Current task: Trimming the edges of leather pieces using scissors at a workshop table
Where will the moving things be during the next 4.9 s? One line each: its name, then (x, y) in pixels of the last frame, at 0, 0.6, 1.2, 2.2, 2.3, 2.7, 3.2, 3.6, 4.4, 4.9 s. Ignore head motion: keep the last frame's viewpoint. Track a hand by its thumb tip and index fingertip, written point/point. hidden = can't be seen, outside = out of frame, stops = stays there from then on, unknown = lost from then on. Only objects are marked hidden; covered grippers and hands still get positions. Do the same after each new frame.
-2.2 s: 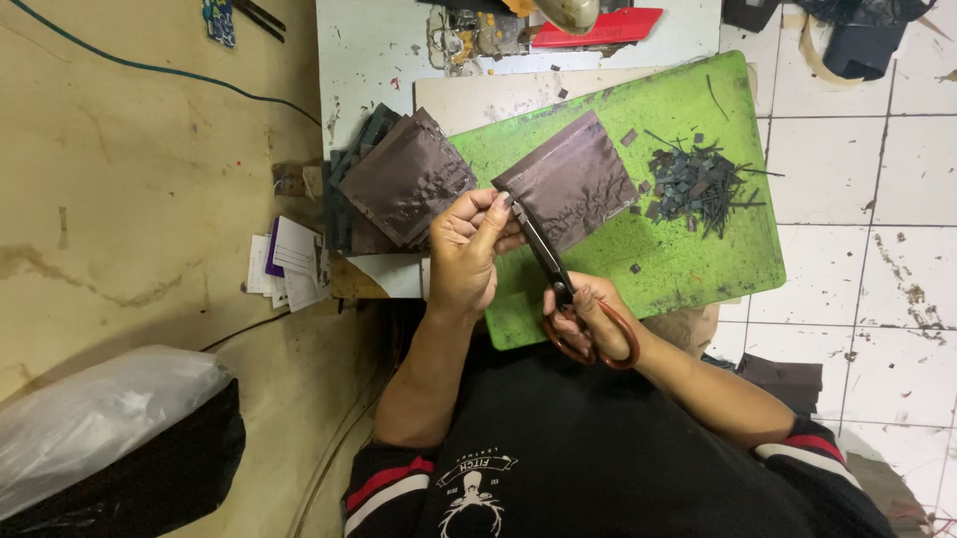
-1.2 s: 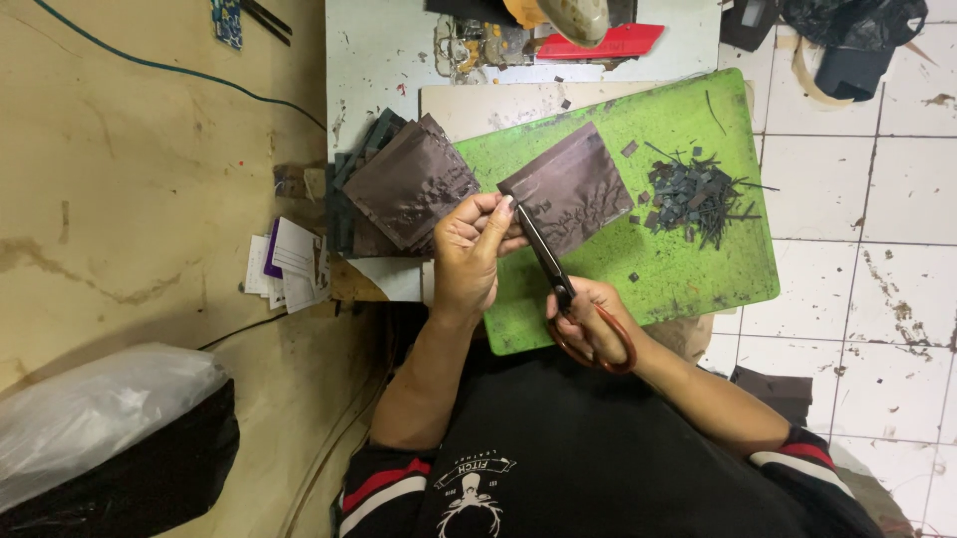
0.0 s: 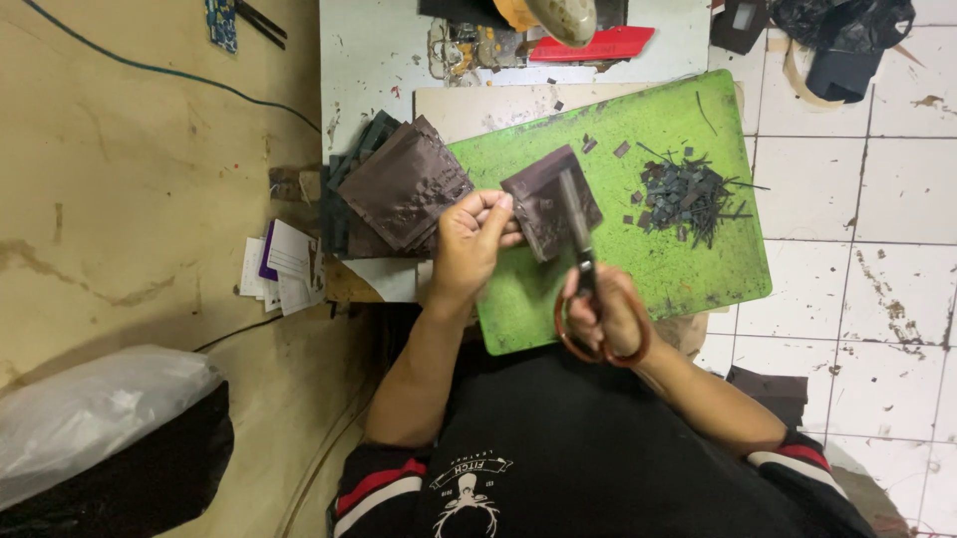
scissors with orange-brown handles: (586, 273) (604, 262) (593, 261) (627, 247) (622, 250) (615, 252) (625, 252) (703, 256) (716, 255) (707, 243)
brown leather piece: (550, 202) (539, 195) (539, 196) (526, 188) (492, 189) (416, 181) stops
left hand: (504, 198)/(512, 200) (477, 194)/(492, 195) (493, 202)/(497, 200) (478, 201)/(474, 189) (444, 206)/(442, 196) (440, 213)/(401, 184) (461, 194)/(415, 166) (644, 264)/(615, 195) (558, 98)/(559, 94) (569, 103)/(567, 118)
right hand: (604, 264)/(565, 287) (626, 243)/(581, 270) (614, 241)/(570, 265) (651, 228)/(601, 249) (642, 234)/(595, 254) (631, 238)/(587, 255) (643, 243)/(598, 258) (736, 247)/(670, 246) (757, 248)/(688, 249) (743, 236)/(676, 242)

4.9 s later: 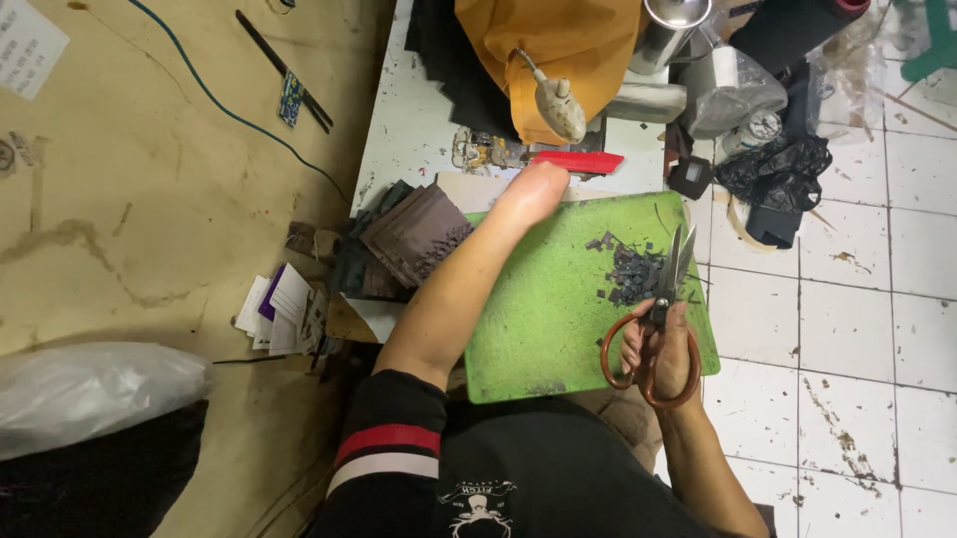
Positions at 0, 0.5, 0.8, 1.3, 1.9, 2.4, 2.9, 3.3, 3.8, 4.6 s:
scissors with orange-brown handles: (661, 309) (652, 311) (653, 311) (653, 307) (638, 301) (598, 283) (586, 278) stops
stack of black leather pieces: (434, 33) (434, 33) (434, 33) (434, 33) (434, 33) (434, 33) outside outside outside (430, 16)
left hand: (556, 198)/(554, 210) (545, 204)/(547, 198) (543, 195)/(543, 198) (591, 281)/(598, 281) (603, 270)/(595, 270) (493, 148)/(503, 139) (455, 28)/(407, 11) (460, 11)/(432, 12) (475, 34)/(438, 19) (466, 56)/(439, 37)
right hand: (688, 304)/(636, 308) (676, 301)/(628, 306) (677, 301)/(627, 307) (680, 290)/(627, 296) (664, 281)/(613, 289) (618, 265)/(577, 280) (600, 269)/(565, 282) stops

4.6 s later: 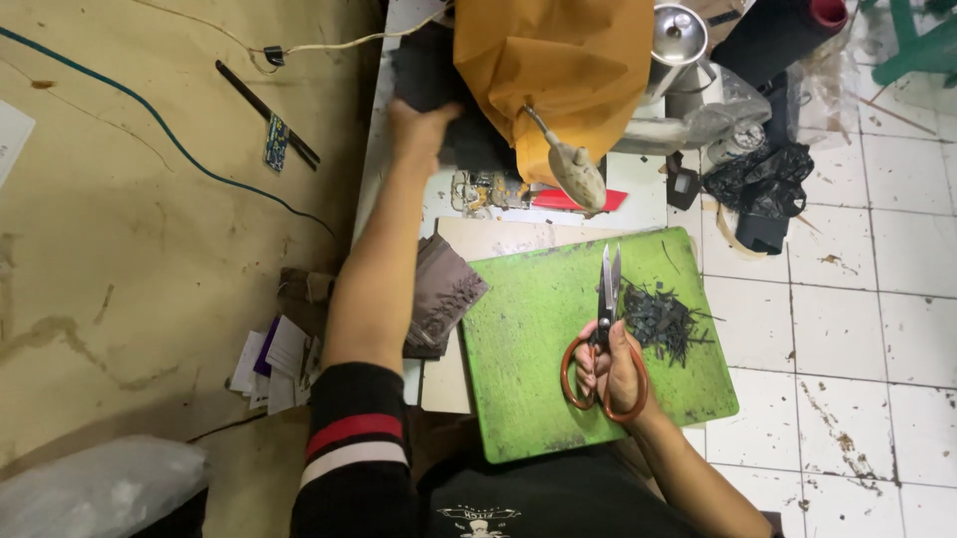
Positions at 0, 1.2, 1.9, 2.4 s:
scissors with orange-brown handles: (604, 333) (681, 337) (644, 301) (634, 293)
stack of black leather pieces: (428, 75) (623, 333) (585, 349) (573, 361)
left hand: (464, 107)/(433, 88) (619, 408)/(633, 363) (561, 342)/(551, 324) (546, 346)/(521, 304)
right hand: (621, 320)/(582, 332) (620, 349)/(624, 320) (588, 331)/(592, 281) (605, 325)/(611, 295)

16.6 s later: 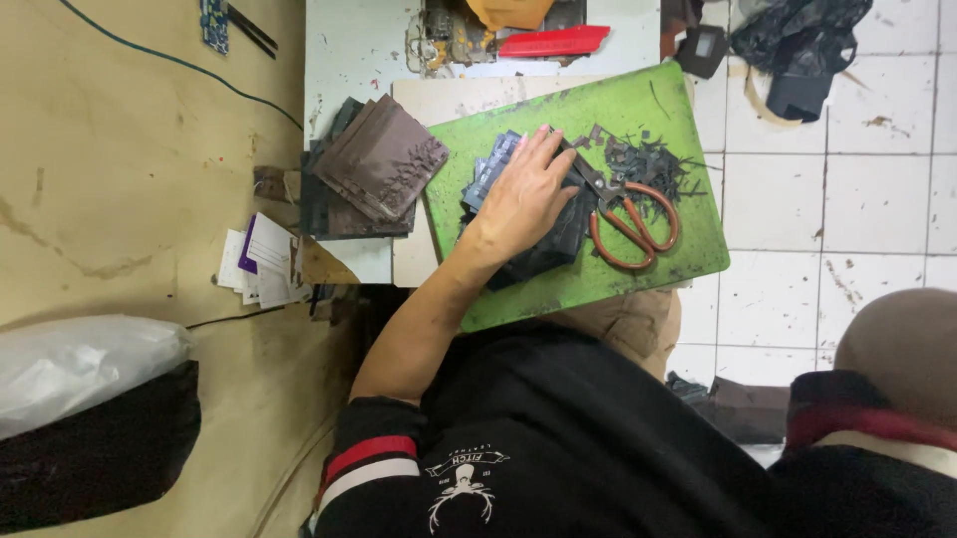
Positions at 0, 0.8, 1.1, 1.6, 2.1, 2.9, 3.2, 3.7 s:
scissors with orange-brown handles: (613, 202) (602, 210) (613, 218) (592, 222) (590, 216) (616, 173) (539, 207) (548, 207)
left hand: (575, 192)/(573, 153) (535, 201)/(487, 163) (533, 206)/(486, 175) (534, 206)/(494, 170) (538, 205)/(502, 168) (501, 241)/(493, 202) (513, 243)/(510, 226) (526, 247)/(526, 232)

